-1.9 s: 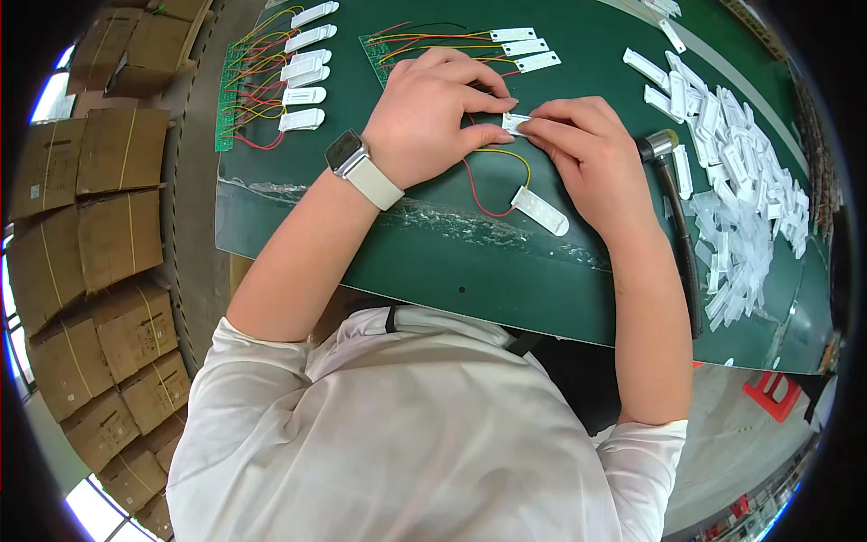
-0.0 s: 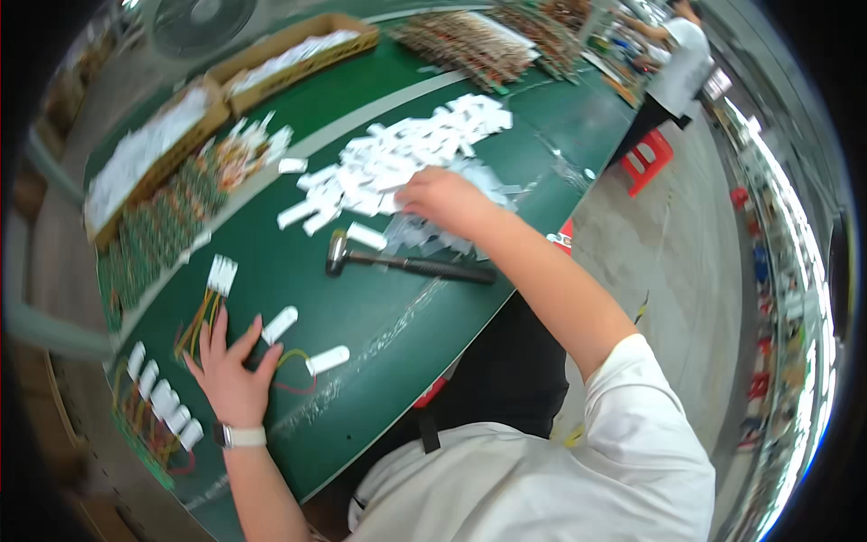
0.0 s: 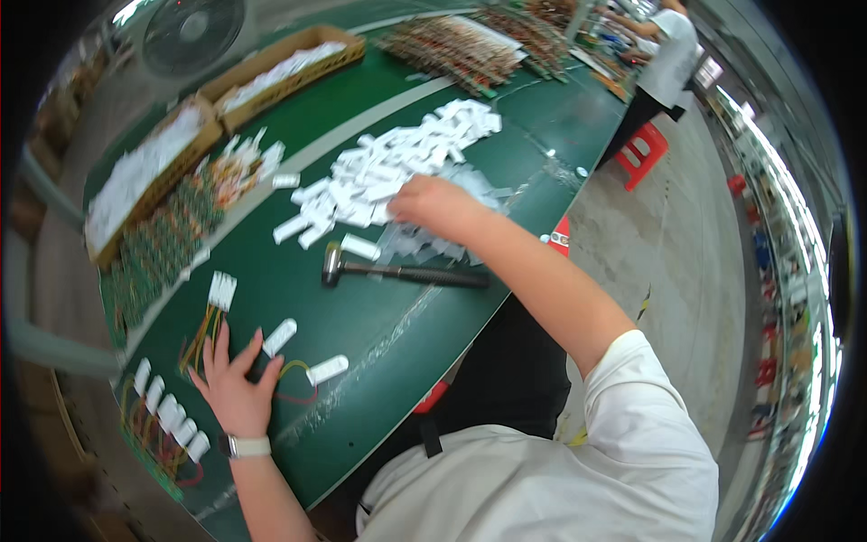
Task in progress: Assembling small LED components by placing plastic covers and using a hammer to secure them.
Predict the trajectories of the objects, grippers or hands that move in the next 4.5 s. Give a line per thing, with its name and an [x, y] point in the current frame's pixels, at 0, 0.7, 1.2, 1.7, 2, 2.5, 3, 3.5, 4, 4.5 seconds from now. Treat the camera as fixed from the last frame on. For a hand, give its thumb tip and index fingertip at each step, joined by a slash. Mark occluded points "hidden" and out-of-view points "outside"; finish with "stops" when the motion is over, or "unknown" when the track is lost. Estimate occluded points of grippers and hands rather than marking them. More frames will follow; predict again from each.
translucent plastic cover: hidden hidden hidden hidden [453, 267] [441, 277] [422, 290] [406, 301] [392, 310] [293, 324]
left hand: [277, 364]/[256, 333] [297, 356]/[276, 329] [297, 359]/[276, 330] [298, 356]/[280, 326] [284, 372]/[260, 340] [272, 368]/[254, 333] [256, 369]/[242, 335] [266, 364]/[249, 333] [294, 343]/[270, 313] [290, 351]/[267, 324]

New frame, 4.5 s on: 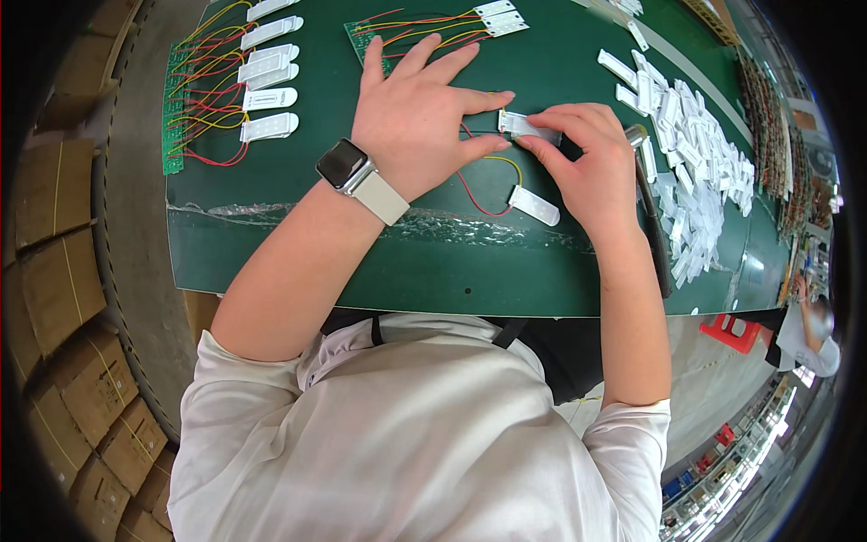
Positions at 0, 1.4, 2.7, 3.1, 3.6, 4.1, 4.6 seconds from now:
small hammer with black handle: [652, 210] [652, 210] [618, 176] [589, 169] [635, 183] [628, 189] [621, 201]
green circuit board with wired LED strips: [363, 49] [363, 49] [363, 49] [363, 49] [363, 49] [363, 49] [387, 118]
left hand: [490, 141]/[500, 96] [489, 139]/[502, 93] [497, 142]/[500, 91] [497, 141]/[500, 91] [494, 138]/[497, 88] [481, 153]/[489, 101] [458, 91]/[465, 69]
right hand: [528, 139]/[539, 121] [518, 135]/[527, 113] [624, 240]/[611, 226] [603, 235]/[605, 221] [625, 246]/[628, 226] [633, 240]/[650, 217] [646, 168]/[657, 160]

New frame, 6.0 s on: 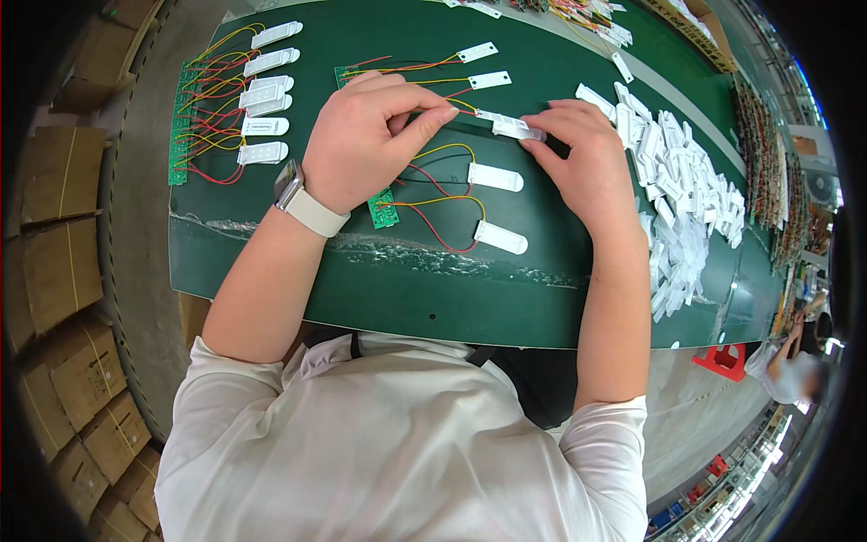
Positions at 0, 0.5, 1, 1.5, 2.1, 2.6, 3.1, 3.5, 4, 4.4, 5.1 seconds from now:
green circuit board with wired LED strips: [366, 149] [364, 150] [368, 151] [370, 148] [371, 157] [362, 153] [368, 158] [390, 132] [395, 123] stops
white plastic LED housing: [518, 130] [506, 132] [505, 136] [503, 139] [492, 140] [490, 137] [488, 133] [487, 131] [492, 130] stops
left hand: [442, 117]/[441, 106] [445, 127]/[447, 120] [453, 130]/[454, 123] [451, 134]/[454, 126] [453, 141]/[457, 134] [399, 111]/[401, 105] [415, 120]/[429, 99] [461, 139]/[470, 99] [477, 142]/[486, 104] [480, 146]/[486, 102] [472, 145]/[481, 92]
right hand: [535, 140]/[534, 115] [519, 153]/[507, 123] [511, 145]/[499, 120] [508, 148]/[498, 127] [505, 151]/[503, 142] [469, 151]/[462, 148] [466, 152]/[461, 151] [493, 143]/[499, 133] [506, 146]/[510, 133] [505, 139]/[506, 127] [502, 140]/[504, 127]

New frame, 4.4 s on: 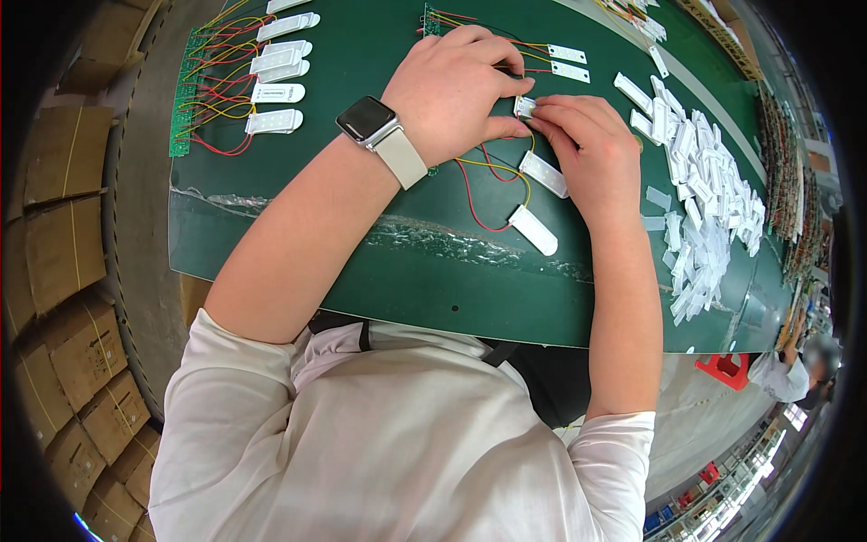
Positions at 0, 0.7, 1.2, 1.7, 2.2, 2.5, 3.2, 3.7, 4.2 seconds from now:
translucent plastic cover: [658, 198] [658, 198] [658, 198] [657, 192] [674, 139] [665, 164] [600, 182] [542, 114] [543, 116]
left hand: [513, 129]/[521, 84] [505, 127]/[517, 73] [492, 127]/[508, 79] [492, 123]/[503, 72] [515, 133]/[522, 81] [511, 134]/[518, 82] [509, 142]/[519, 92] stops
right hand: [540, 124]/[543, 111] [537, 124]/[541, 112] [681, 165]/[690, 156] [649, 198]/[659, 189] [666, 140]/[667, 124] [653, 162]/[654, 149] [604, 205]/[613, 183] [544, 134]/[548, 113] [546, 135]/[552, 114]

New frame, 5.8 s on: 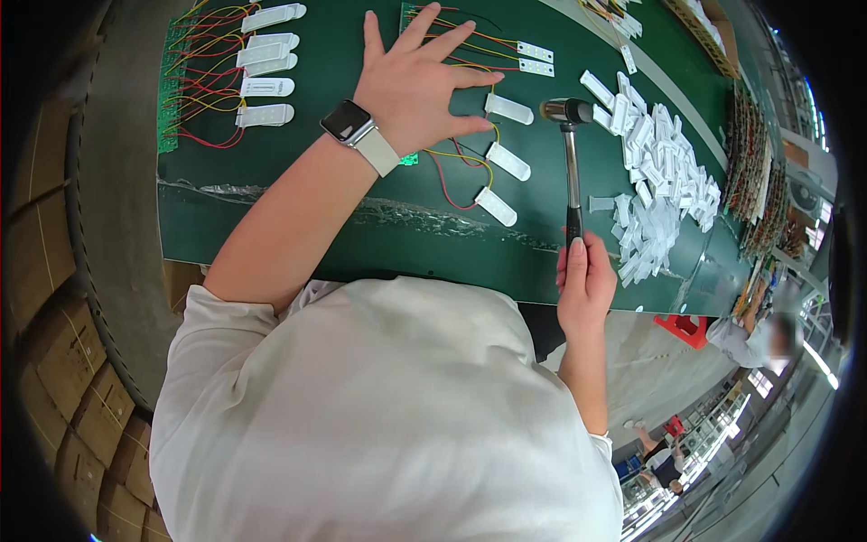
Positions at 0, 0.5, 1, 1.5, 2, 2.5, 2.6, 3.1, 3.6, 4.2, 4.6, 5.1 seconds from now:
small hammer with black handle: [573, 183] [538, 168] [554, 180] [599, 208] [589, 212] [617, 203] stops
green circuit board with wired LED strips: [408, 87] [408, 87] [408, 87] [408, 87] [403, 90] [340, 129] [339, 132] [347, 125] [345, 120] [356, 129] [376, 157] [356, 134]
white plastic LED housing: hidden hidden hidden hidden [625, 119] [625, 119] [625, 119] [606, 89] [569, 129] [563, 113] [510, 99] [502, 99]
left hand: [485, 121]/[491, 76] [482, 122]/[492, 73] [479, 117]/[484, 67] [470, 119]/[491, 73] [453, 123]/[478, 73] [386, 152]/[414, 78] [401, 133]/[418, 71] [413, 74]/[409, 64] [436, 54]/[440, 45] [450, 40]/[469, 22] [474, 64]/[486, 46] [482, 71]/[492, 53]
right hand: [573, 240]/[566, 234] [552, 225]/[555, 212] [564, 228]/[562, 219] [593, 248]/[609, 238] [567, 256]/[588, 245] [567, 264]/[584, 250] [591, 240]/[603, 228] [595, 90]/[609, 65] [555, 131]/[562, 117] [553, 106]/[567, 95] [519, 99]/[532, 95] [516, 100]/[526, 87]

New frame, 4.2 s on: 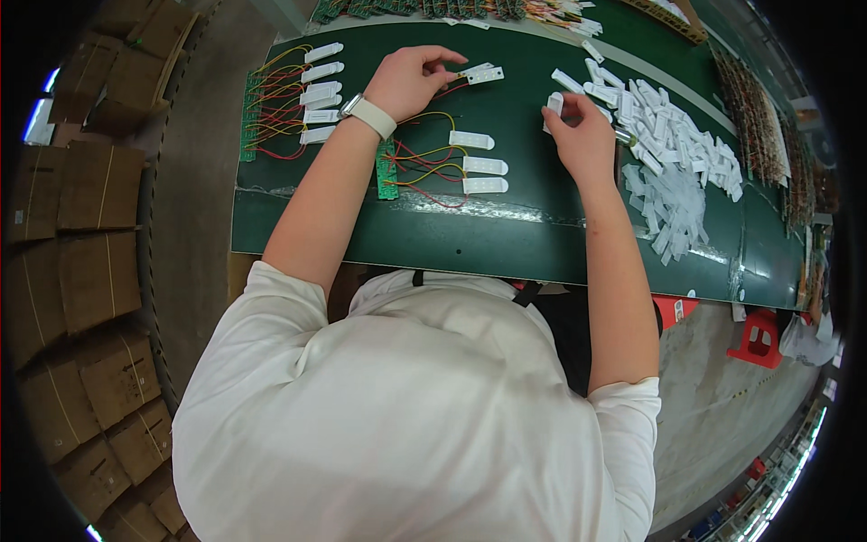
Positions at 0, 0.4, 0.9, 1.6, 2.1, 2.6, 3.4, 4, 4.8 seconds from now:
green circuit board with wired LED strips: [387, 146] [405, 160] [390, 146] [386, 143] [384, 143] [382, 143] [384, 143] [385, 143] [397, 133]
white plastic LED housing: [553, 111] [510, 115] [503, 116] [510, 116] [499, 121] [493, 126] [486, 129] [492, 129] [491, 123]
left hand: [449, 76]/[460, 60] [469, 88]/[474, 73] [477, 93]/[480, 77] [484, 109]/[481, 103] [468, 112]/[461, 112] [470, 119]/[454, 116] [454, 126]/[452, 120] [459, 131]/[455, 118] [461, 130]/[470, 105]
right hand: [544, 110]/[555, 100] [520, 115]/[529, 109] [515, 115]/[521, 103] [519, 114]/[520, 111] [518, 135]/[521, 106] [510, 134]/[510, 111] [504, 140]/[494, 129] [504, 142]/[488, 130] [506, 137]/[487, 123]

